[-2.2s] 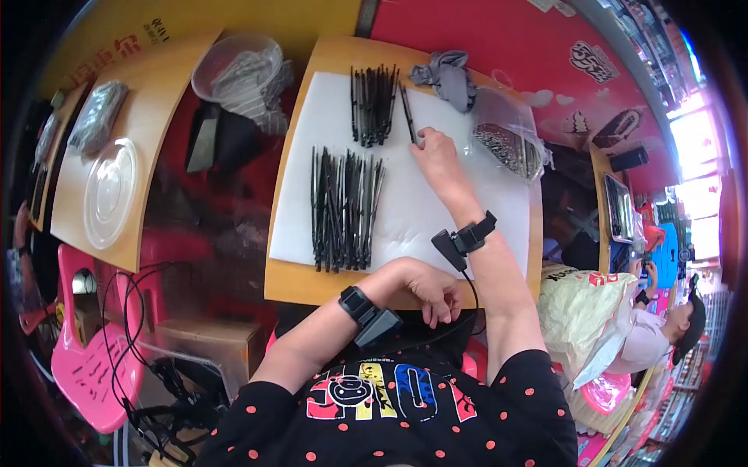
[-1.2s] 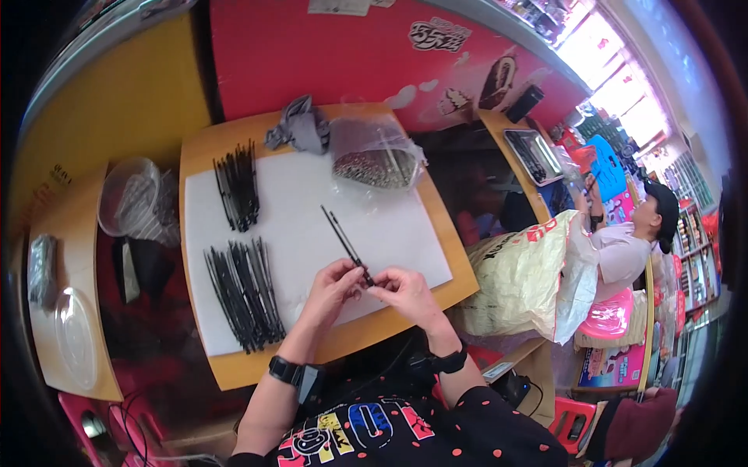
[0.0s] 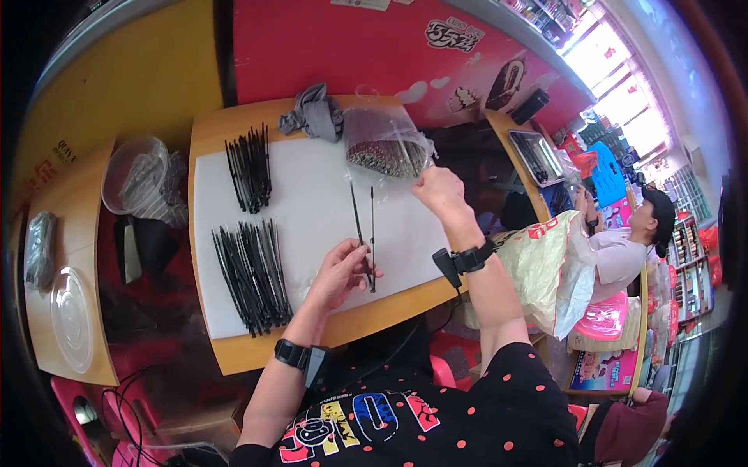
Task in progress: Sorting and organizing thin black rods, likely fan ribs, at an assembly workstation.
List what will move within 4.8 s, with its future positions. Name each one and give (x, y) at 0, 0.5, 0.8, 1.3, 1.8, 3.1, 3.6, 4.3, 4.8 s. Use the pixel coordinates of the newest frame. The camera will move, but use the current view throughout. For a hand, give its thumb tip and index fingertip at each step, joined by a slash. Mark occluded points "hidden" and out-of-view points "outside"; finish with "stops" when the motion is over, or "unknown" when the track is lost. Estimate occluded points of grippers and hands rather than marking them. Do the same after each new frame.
black hinged rib: (366, 237) (368, 241) (383, 240) (393, 248) (386, 248) (387, 241) (386, 242) (396, 247) (397, 249)
thin silvery wire: hidden (412, 201) (442, 221) (424, 239) (405, 243) (400, 246) (401, 240) (413, 248) (414, 244)
left hand: (362, 244)/(366, 249) (365, 251)/(371, 255) (373, 253)/(377, 253) (378, 262)/(381, 263) (369, 256)/(378, 254) (381, 268)/(382, 262) (380, 267)/(381, 268) (385, 274)/(387, 276) (386, 276)/(385, 278)
right hand: (417, 187)/(423, 184) (430, 227)/(431, 233) (428, 242)/(426, 238) (411, 250)/(410, 249) (392, 263)/(392, 259) (399, 255)/(397, 252) (396, 255)/(397, 245) (411, 254)/(404, 253) (402, 250)/(406, 246)

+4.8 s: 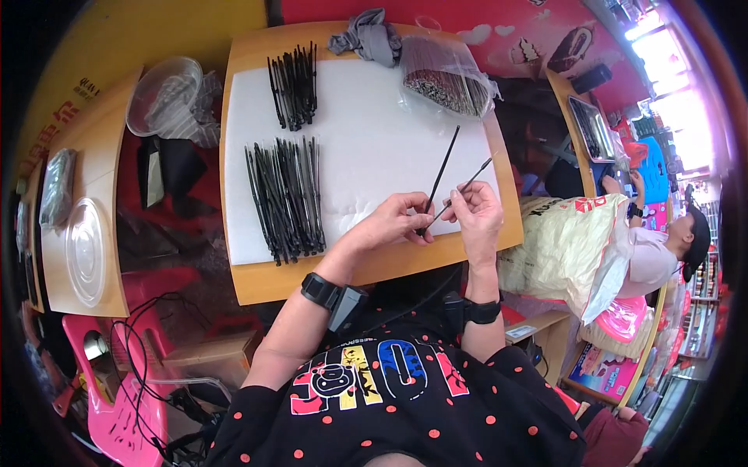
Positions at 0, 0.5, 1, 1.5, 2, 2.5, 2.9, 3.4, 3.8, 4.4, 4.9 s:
black hinged rib: (448, 189) (460, 142) (322, 188) hidden hidden hidden hidden hidden hidden hidden hidden
black hinged rib: hidden hidden hidden hidden hidden hidden (383, 122) (401, 132) (418, 162) (409, 166) (420, 175)
small bunch of black ribs: (293, 88) (293, 88) (293, 88) (293, 88) (320, 72) (359, 103) stops
thin silvery wire: (466, 187) (478, 138) hidden hidden hidden hidden hidden hidden hidden hidden hidden
left hand: (432, 216)/(430, 218) (438, 252)/(446, 234) (434, 266)/(454, 243) (439, 259)/(444, 253) (440, 257)/(442, 249) (438, 253)/(436, 251) (436, 240)/(437, 240) (427, 202)/(427, 207) (415, 185)/(422, 185) (409, 183)/(410, 182) (420, 196)/(419, 195)
right hand: (453, 191)/(457, 187) (475, 135)/(472, 127) (314, 167)/(314, 170) (303, 100)/(316, 79) (317, 98)/(324, 81) (374, 124)/(380, 96) (385, 137)/(389, 120) (424, 172)/(423, 162) (433, 215)/(423, 208) (439, 203)/(427, 202) (485, 123)/(487, 134)

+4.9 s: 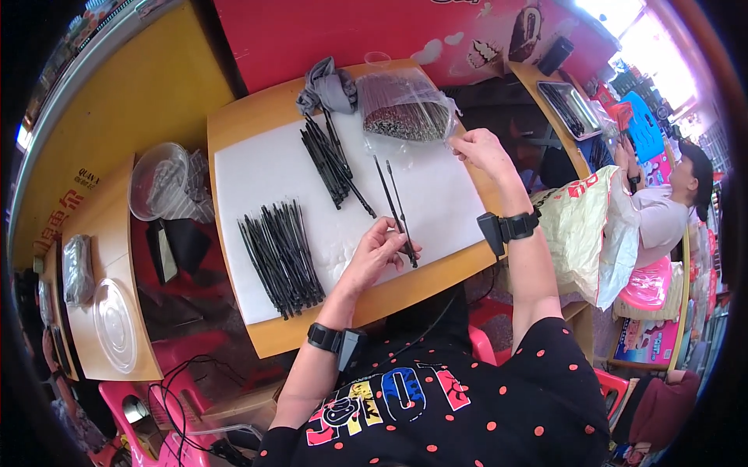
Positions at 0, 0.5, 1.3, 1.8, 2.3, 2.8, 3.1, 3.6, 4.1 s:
black hinged rib: (397, 211) (394, 211) (397, 213) (399, 213) (406, 205) (412, 201) (413, 203) (419, 211) (411, 220)
thin silvery wire: hidden hidden hidden (452, 109) (448, 180) (433, 214) (429, 211) (433, 203) (435, 211)
right hand: (452, 141)/(458, 150) (459, 123)/(462, 131) (445, 144)/(448, 150) (467, 104)/(461, 110) (447, 206)/(437, 203) (429, 236)/(421, 236) (426, 230)/(415, 225) (429, 230)/(421, 228) (431, 219)/(427, 211)

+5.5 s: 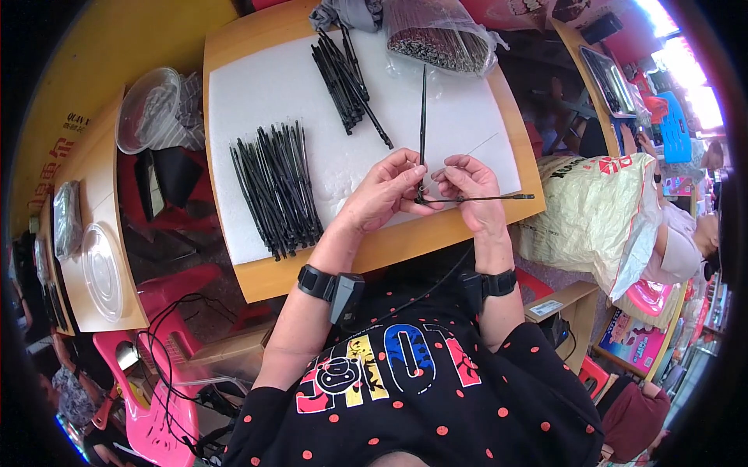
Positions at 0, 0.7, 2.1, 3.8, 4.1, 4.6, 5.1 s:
black hinged rib: (438, 173) (443, 173) (459, 159) (463, 119) (319, 154) hidden hidden
black hinged rib: (365, 106) (365, 106) (365, 106) (365, 106) (363, 101) (359, 90) (405, 104)
thin silvery wire: (466, 155) (460, 158) (481, 161) hidden hidden hidden hidden
left hand: (421, 166)/(424, 167) (425, 172)/(427, 173) (435, 189)/(434, 190) (447, 210)/(454, 185) (445, 216)/(452, 196) (442, 198)/(447, 187) (428, 173)/(434, 175)
right hand: (449, 167)/(445, 160) (452, 166)/(448, 157) (469, 172)/(464, 166) (459, 111)/(455, 94) (316, 141)/(311, 130) (352, 126)/(362, 108) (424, 142)/(423, 138)

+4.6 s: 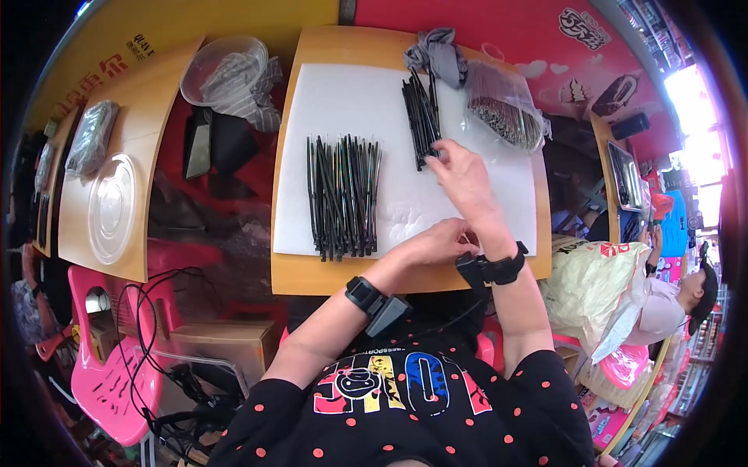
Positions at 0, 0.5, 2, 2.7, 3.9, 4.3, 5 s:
black hinged rib: (435, 135) (466, 159) (473, 202) (476, 199) (482, 214) (482, 215) (486, 222)
thin silvery wire: hidden hidden hidden (531, 140) (503, 217) (499, 215) (493, 213)
left hand: (474, 246)/(479, 238) (470, 222)/(473, 225) (465, 213)/(464, 215) (468, 213)/(466, 215) (466, 216)/(468, 218) (466, 214)/(470, 215) (470, 218)/(475, 219)
right hand: (423, 164)/(431, 152) (474, 195)/(472, 192) (521, 139)/(527, 146) (530, 140)/(532, 149) (491, 228)/(491, 224) (485, 227)/(486, 226) (481, 226)/(478, 225)

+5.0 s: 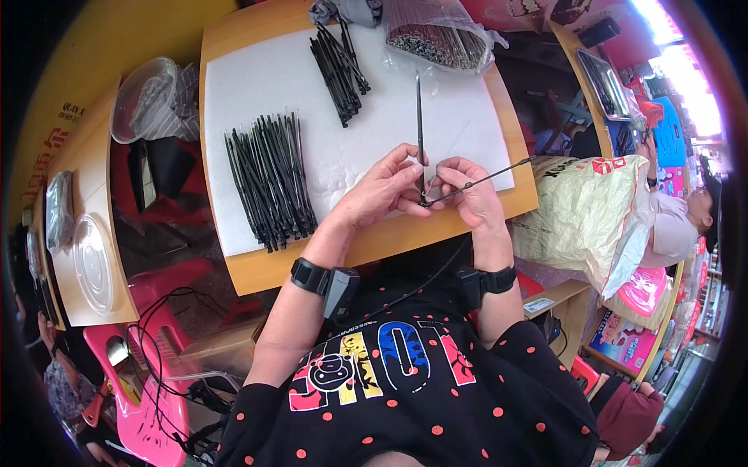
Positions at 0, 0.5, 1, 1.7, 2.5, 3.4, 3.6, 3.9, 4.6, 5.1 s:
black hinged rib: (442, 163) (440, 154) (439, 150) (452, 156) (445, 138) hidden hidden hidden hidden hidden
thin silvery wire: (451, 149) (455, 148) (462, 128) (470, 161) hidden hidden hidden hidden hidden hidden
left hand: (418, 163)/(427, 162) (420, 167)/(423, 162) (423, 177)/(423, 175) (430, 189)/(422, 192) (428, 185)/(430, 179) (264, 207)/(246, 198) (221, 294)/(204, 282) unknown
right hand: (440, 168)/(438, 168) (448, 164)/(448, 161) (465, 170)/(461, 159) (461, 172)/(457, 164) (450, 149)/(456, 128) (436, 149)/(435, 134) (442, 147)/(440, 131) (443, 141)/(441, 127) (443, 134)/(441, 119) (434, 141)/(435, 128)

